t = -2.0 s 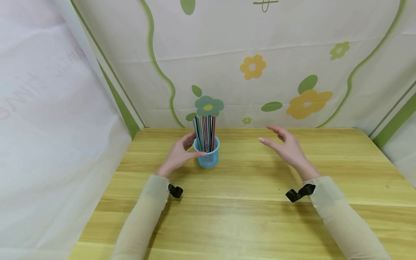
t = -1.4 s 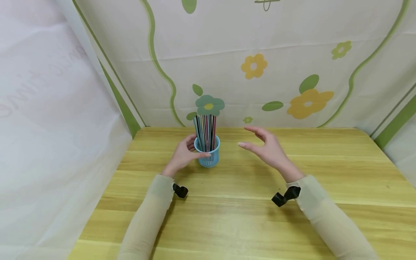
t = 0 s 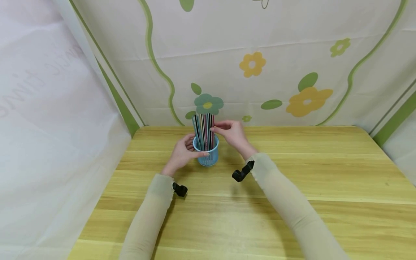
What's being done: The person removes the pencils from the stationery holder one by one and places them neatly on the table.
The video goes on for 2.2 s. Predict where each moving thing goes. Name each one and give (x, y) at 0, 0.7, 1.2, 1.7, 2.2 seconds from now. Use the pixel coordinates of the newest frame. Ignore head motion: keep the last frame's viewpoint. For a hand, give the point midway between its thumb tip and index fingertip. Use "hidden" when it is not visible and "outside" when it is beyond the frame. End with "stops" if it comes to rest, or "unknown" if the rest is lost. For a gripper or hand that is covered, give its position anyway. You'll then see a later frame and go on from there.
red pencil: (213, 134) (212, 134) (213, 132) (216, 124) (227, 114)
right hand: (212, 126) (212, 125) (213, 121) (219, 109) (231, 99)

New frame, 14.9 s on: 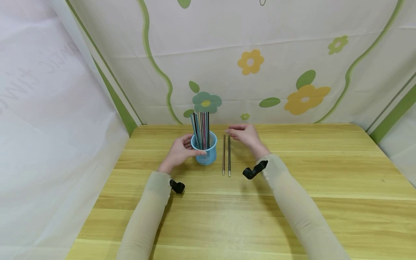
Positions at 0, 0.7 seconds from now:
right hand: (228, 129) (217, 126)

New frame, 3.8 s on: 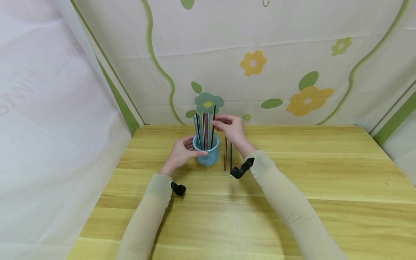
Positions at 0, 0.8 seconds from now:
black pencil: (213, 129) (223, 119)
right hand: (213, 119) (225, 107)

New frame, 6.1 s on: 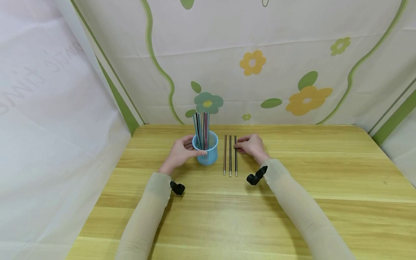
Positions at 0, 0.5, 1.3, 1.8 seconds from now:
right hand: (236, 144) (237, 141) (225, 128) (213, 128)

